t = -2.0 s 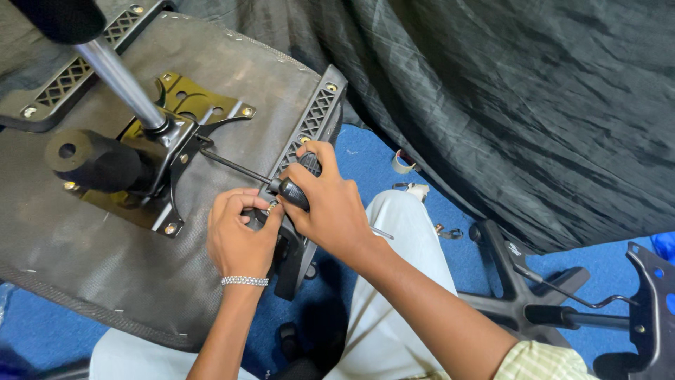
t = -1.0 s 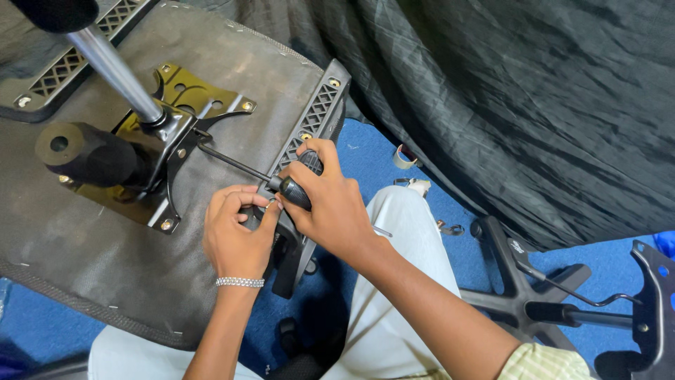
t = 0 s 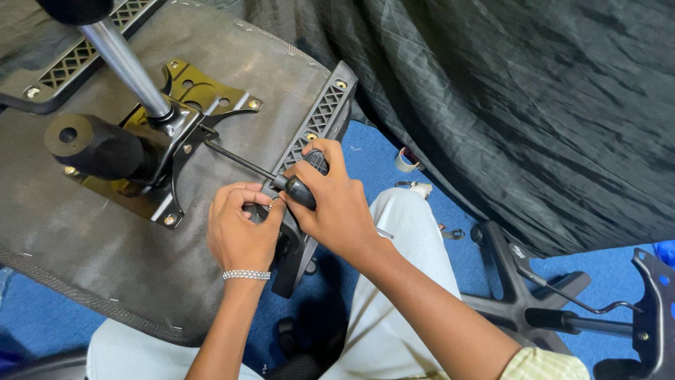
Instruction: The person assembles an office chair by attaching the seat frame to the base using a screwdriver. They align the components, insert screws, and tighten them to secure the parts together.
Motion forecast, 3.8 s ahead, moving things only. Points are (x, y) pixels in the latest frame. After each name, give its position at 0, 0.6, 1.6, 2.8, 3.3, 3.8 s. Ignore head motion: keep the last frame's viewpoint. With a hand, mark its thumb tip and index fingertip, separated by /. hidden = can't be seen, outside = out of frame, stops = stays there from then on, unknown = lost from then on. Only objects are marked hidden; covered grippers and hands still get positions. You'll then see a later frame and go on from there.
office chair seat with metal mechanism: (152, 164) (152, 164) (152, 164) (150, 174) (138, 169) (140, 173)
black-handled screwdriver: (315, 201) (314, 200) (304, 197) (225, 269) (142, 314) (144, 308)
small metal screw: (272, 201) (272, 206) (229, 207) (172, 270) (80, 328) hidden
left hand: (280, 200)/(266, 205) (278, 206)/(272, 196) (219, 195)/(218, 189) (161, 264)/(174, 261) (62, 329)/(90, 315) (54, 352)/(46, 328)
right hand: (284, 196)/(289, 176) (284, 196)/(288, 175) (281, 191)/(281, 161) (167, 278)/(172, 260) (76, 334)/(85, 320) (78, 322)/(108, 317)

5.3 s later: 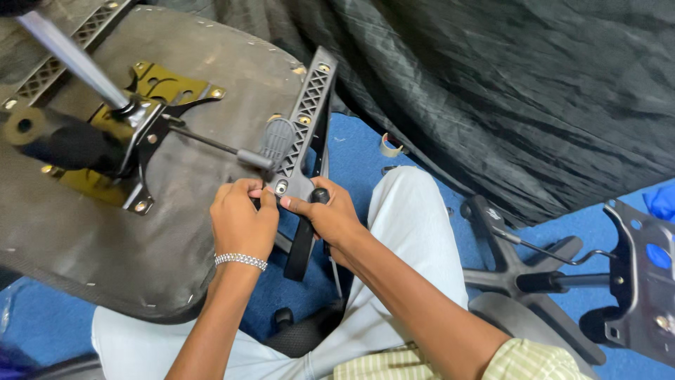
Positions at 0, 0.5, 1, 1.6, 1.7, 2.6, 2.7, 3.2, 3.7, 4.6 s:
black loop armrest: (304, 153) (336, 131) (299, 97) (171, 105) (145, 115) (98, 160) (89, 165) (29, 176) outside outside
black-handled screwdriver: (325, 216) (350, 207) (343, 220) (360, 223) (345, 224) (225, 270) (234, 267) (205, 230) (146, 232) (92, 239)
left hand: (267, 190)/(260, 188) (291, 169)/(272, 193) (294, 135)/(265, 151) (163, 186)/(164, 197) (136, 199)/(144, 211) (43, 217)/(69, 240) (42, 218)/(44, 261) outside/(35, 288) outside outside
right hand: (282, 199)/(294, 197) (301, 190)/(318, 180) (293, 227)/(305, 188) (291, 242)/(266, 219) (276, 249)/(238, 222) (133, 302)/(99, 283) (151, 293)/(124, 278) (149, 282)/(103, 272) (77, 297)/(21, 292) (37, 282)/(2, 272)

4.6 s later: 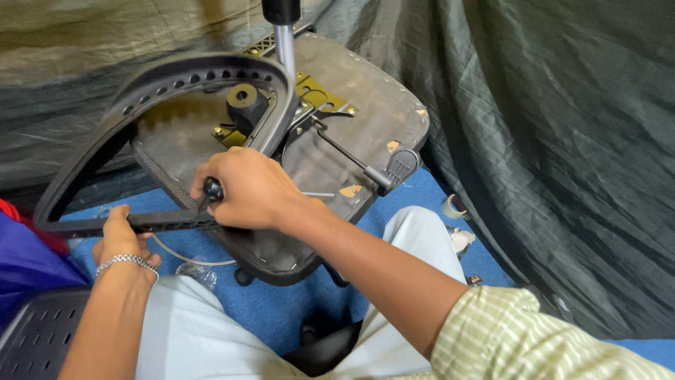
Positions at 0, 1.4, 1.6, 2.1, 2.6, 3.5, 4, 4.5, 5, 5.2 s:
office chair seat with metal mechanism: (285, 148) (285, 148) (290, 136) (292, 138) (285, 139) (263, 141) (265, 147) (271, 151) (272, 150) (260, 145)
black loop armrest: (169, 142) (215, 202) (245, 211) (308, 219) (351, 194) (399, 132) (390, 97) (359, 91) stops
black loop armrest: (269, 44) (269, 44) (184, 104) (184, 137) (194, 158) (229, 223) (297, 235) (322, 236) (317, 236) (306, 231)
black-handled screwdriver: (258, 191) (356, 169) (368, 159) (303, 154) (330, 216) (414, 204) (428, 191) (310, 209) (314, 202) (309, 197)
left hand: (121, 204)/(136, 234) (120, 183)/(101, 179) (158, 186)/(142, 204) (219, 200)/(206, 230) (260, 213)/(253, 238) (298, 195)/(304, 194) (261, 222)/(243, 201) (290, 219)/(286, 209) (231, 256)/(242, 233) (206, 258)/(216, 232)
right hand: (218, 209)/(201, 193) (294, 154)/(291, 151) (312, 145)/(311, 142) (291, 151)/(290, 146) (251, 206)/(287, 195) (351, 186)/(352, 163) (383, 145)/(383, 116) (300, 206)/(301, 198) (298, 199)/(301, 192) (272, 172)/(280, 207)

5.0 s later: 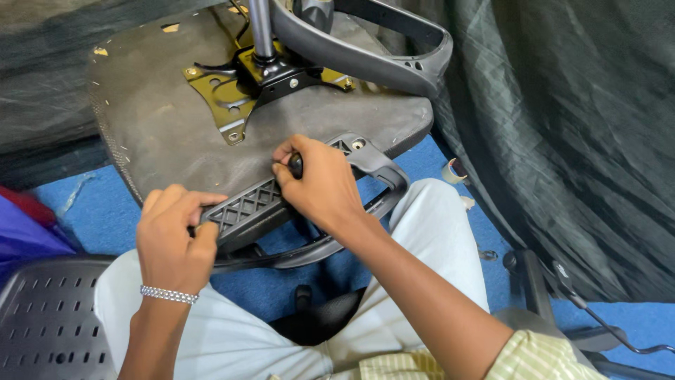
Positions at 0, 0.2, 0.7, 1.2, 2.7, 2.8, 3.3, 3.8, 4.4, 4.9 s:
office chair seat with metal mechanism: (253, 111) (238, 105) (244, 107) (244, 101) (248, 128) (247, 126) (223, 122) (228, 124) (218, 123) (218, 117)
black loop armrest: (301, 206) (288, 200) (280, 194) (281, 191) (297, 219) (302, 219) (332, 181) (335, 183) (325, 189) (327, 183)
black-handled screwdriver: (298, 169) (291, 163) (166, 169) (164, 174) (176, 195) (183, 192) (259, 125) (283, 126) (279, 132) (272, 131)
left hand: (207, 227)/(219, 202) (179, 229)/(189, 201) (181, 242)/(189, 208) (182, 241)/(194, 216) (227, 253)/(189, 212) (237, 249)/(201, 216) (285, 230)/(246, 213) (274, 209)/(263, 196) (268, 210)/(262, 197) (265, 207)/(262, 198)
right hand: (281, 165)/(284, 158) (247, 133)/(258, 173) (119, 31)/(152, 118) (113, 50)/(149, 135) (71, 98)/(127, 164) (76, 113)/(131, 160) (202, 84)/(232, 120) (226, 97)/(259, 127) (227, 95)/(257, 128) (218, 103)/(260, 98)

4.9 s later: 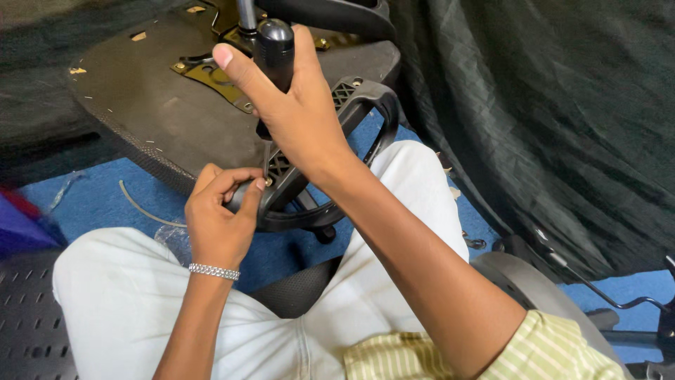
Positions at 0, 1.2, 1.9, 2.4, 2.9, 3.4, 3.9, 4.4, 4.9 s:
office chair seat with metal mechanism: (216, 95) (225, 95) (232, 92) (222, 93) stops
black-handled screwdriver: (271, 90) (282, 93) (278, 104) (255, 109) (226, 102) (244, 95) (252, 93) (244, 101) (248, 98)
left hand: (261, 180)/(258, 171) (269, 184)/(264, 168) (277, 202)/(248, 162) (276, 204)/(245, 163) (256, 174)/(248, 159) (260, 177)/(244, 170) (256, 183)/(254, 165) stops
right hand: (225, 59)/(260, 61) (252, 16)/(265, 60) (267, 36)/(278, 40) (246, 26)/(242, 76) outside/(203, 40) (186, 60)/(215, 3) (202, 76)/(216, 16) (227, 77)/(222, 8) (235, 91)/(229, 8)

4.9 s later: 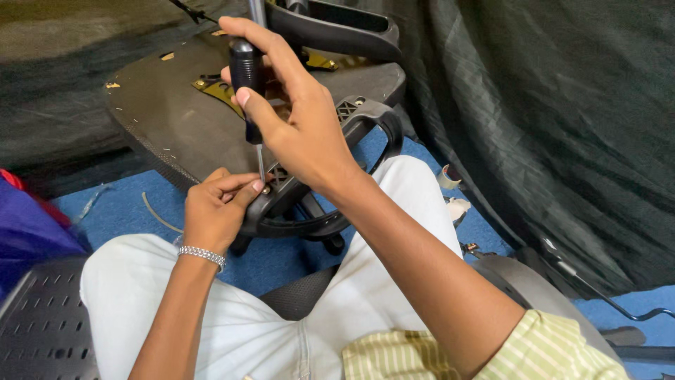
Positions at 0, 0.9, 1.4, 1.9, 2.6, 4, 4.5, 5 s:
black-handled screwdriver: (251, 106) (245, 104) (252, 105) (250, 105) (247, 102) (267, 100) (265, 92) (247, 101)
left hand: (261, 185)/(261, 173) (271, 185)/(261, 172) (268, 181)/(256, 175) (272, 174)/(262, 170) (262, 184)/(264, 166) (268, 175)/(255, 173) (271, 178)/(255, 173) (261, 180)/(255, 168)
right hand: (240, 99)/(234, 31) (226, 90)/(216, 47) (224, 73)/(222, 39) (222, 82)/(221, 43) (228, 80)/(221, 24) (237, 71)/(238, 23) (217, 72)/(250, 14) (232, 76)/(254, 20)

